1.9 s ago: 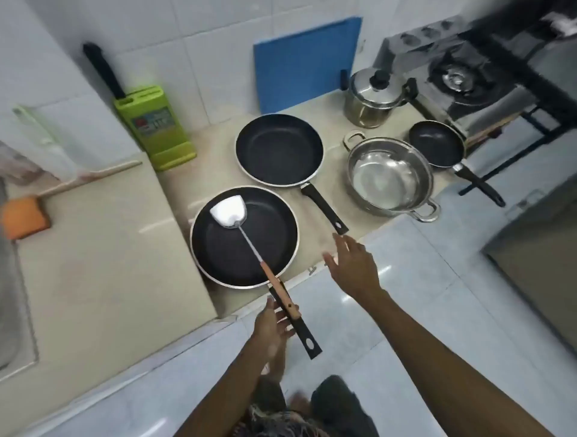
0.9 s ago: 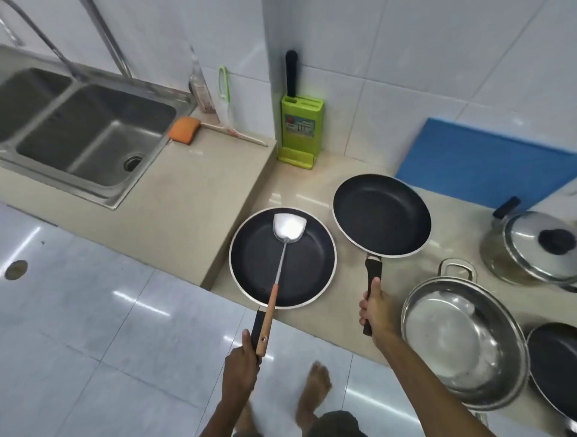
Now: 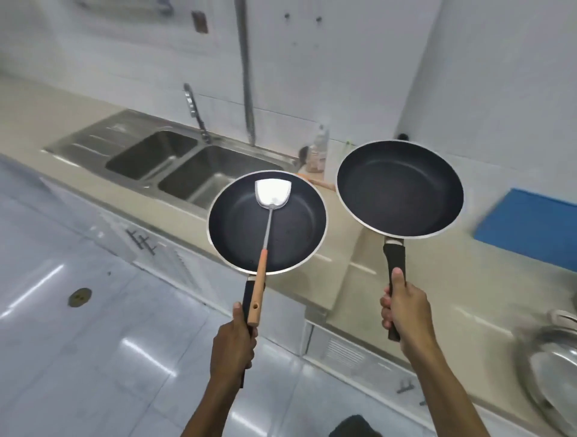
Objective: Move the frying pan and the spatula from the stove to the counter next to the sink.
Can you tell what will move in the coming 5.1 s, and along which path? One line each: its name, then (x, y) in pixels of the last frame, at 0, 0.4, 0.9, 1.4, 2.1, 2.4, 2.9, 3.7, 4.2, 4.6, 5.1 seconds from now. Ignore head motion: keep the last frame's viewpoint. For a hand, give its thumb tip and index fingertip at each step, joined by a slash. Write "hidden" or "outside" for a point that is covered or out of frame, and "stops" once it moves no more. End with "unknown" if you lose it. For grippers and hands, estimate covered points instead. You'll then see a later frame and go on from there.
large black frying pan: (267, 223) (90, 234) outside outside outside outside outside (8, 82) stops
metal spatula with wooden handle: (265, 245) (95, 254) outside outside outside outside outside (2, 87) stops
large black frying pan: (399, 189) (205, 177) (64, 130) outside outside outside outside outside stops
left hand: (236, 304)/(255, 337) (78, 318)/(110, 340) outside outside outside outside outside outside stops
right hand: (397, 269)/(383, 294) (235, 242)/(232, 268) (110, 181)/(108, 186) (26, 144)/(20, 140) (2, 113)/(8, 111) (6, 111)/(17, 111) outside/(7, 110) (7, 107)/(20, 109) stops

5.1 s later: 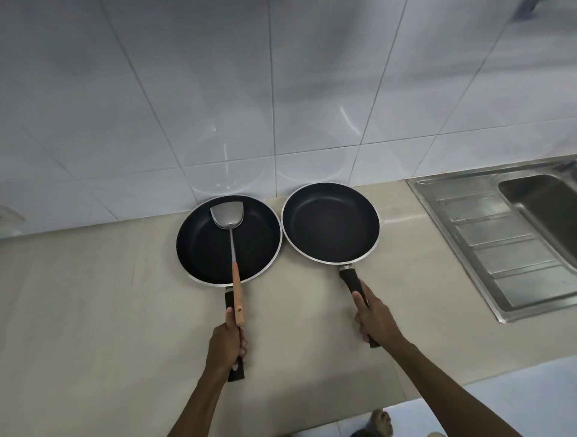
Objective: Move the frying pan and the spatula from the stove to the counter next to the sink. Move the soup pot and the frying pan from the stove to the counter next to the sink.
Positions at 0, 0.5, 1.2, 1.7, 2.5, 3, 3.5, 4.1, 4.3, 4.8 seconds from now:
large black frying pan: (331, 223) (329, 221) (310, 221) stops
left hand: (229, 310)/(245, 340) (233, 337)/(248, 367) outside outside outside outside outside outside outside outside
right hand: (354, 291)/(354, 278) (360, 307)/(360, 318) outside outside outside outside outside outside outside outside

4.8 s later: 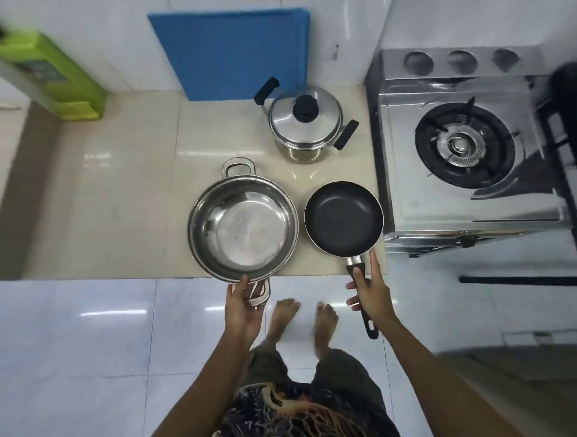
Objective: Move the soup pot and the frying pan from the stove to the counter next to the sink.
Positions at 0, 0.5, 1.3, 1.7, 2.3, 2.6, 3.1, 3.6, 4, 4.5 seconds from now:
open steel two-handled pot: (243, 229) (237, 240) outside outside outside outside outside outside outside outside
small black frying pan: (343, 219) (340, 219) (41, 212) outside outside outside outside outside outside outside
left hand: (252, 277)/(249, 272) (250, 292)/(244, 285) outside outside outside outside outside outside outside outside
right hand: (356, 269)/(372, 249) (359, 271)/(370, 247) (67, 275)/(45, 244) outside outside outside outside outside outside outside

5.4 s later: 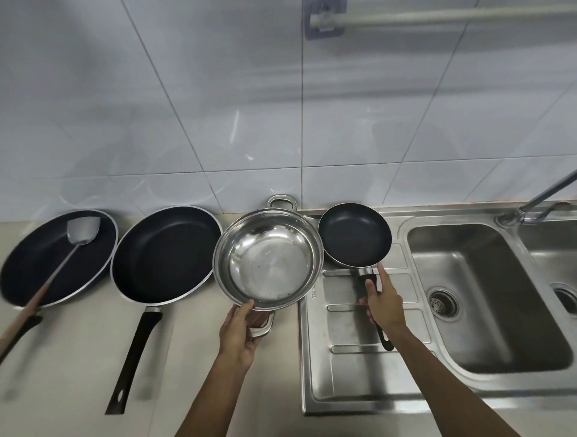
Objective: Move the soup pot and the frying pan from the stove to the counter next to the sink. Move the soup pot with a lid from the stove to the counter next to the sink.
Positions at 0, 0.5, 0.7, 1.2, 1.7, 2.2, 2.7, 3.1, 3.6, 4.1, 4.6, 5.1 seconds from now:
left hand: (256, 303)/(254, 299) (255, 301)/(256, 299) (260, 316)/(264, 318) (316, 372)/(313, 366) outside outside outside outside outside outside outside outside
right hand: (369, 281)/(378, 261) (371, 287)/(380, 272) (375, 304)/(378, 297) (393, 363)/(389, 361) outside outside outside outside outside outside outside outside

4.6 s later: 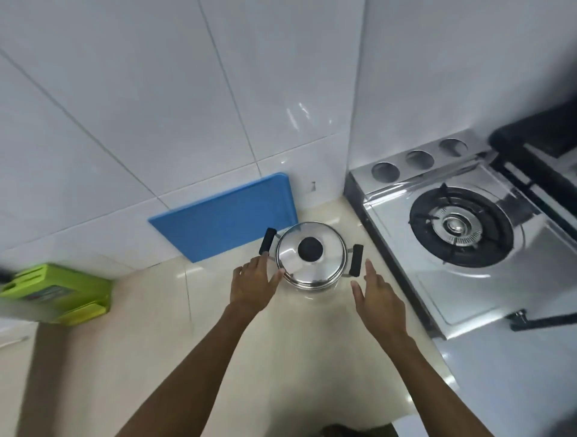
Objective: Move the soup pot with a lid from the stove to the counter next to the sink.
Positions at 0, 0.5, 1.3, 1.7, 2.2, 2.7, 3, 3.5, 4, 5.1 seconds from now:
steel pot with lid and black handles: (311, 256) (311, 256) (295, 319) outside outside outside outside outside outside outside
left hand: (280, 269)/(264, 255) (262, 248)/(265, 249) (234, 346)/(238, 339) outside outside unknown
right hand: (355, 281)/(372, 261) (353, 265)/(368, 241) (344, 300)/(337, 287) (136, 421)/(126, 409) outside outside outside outside outside outside

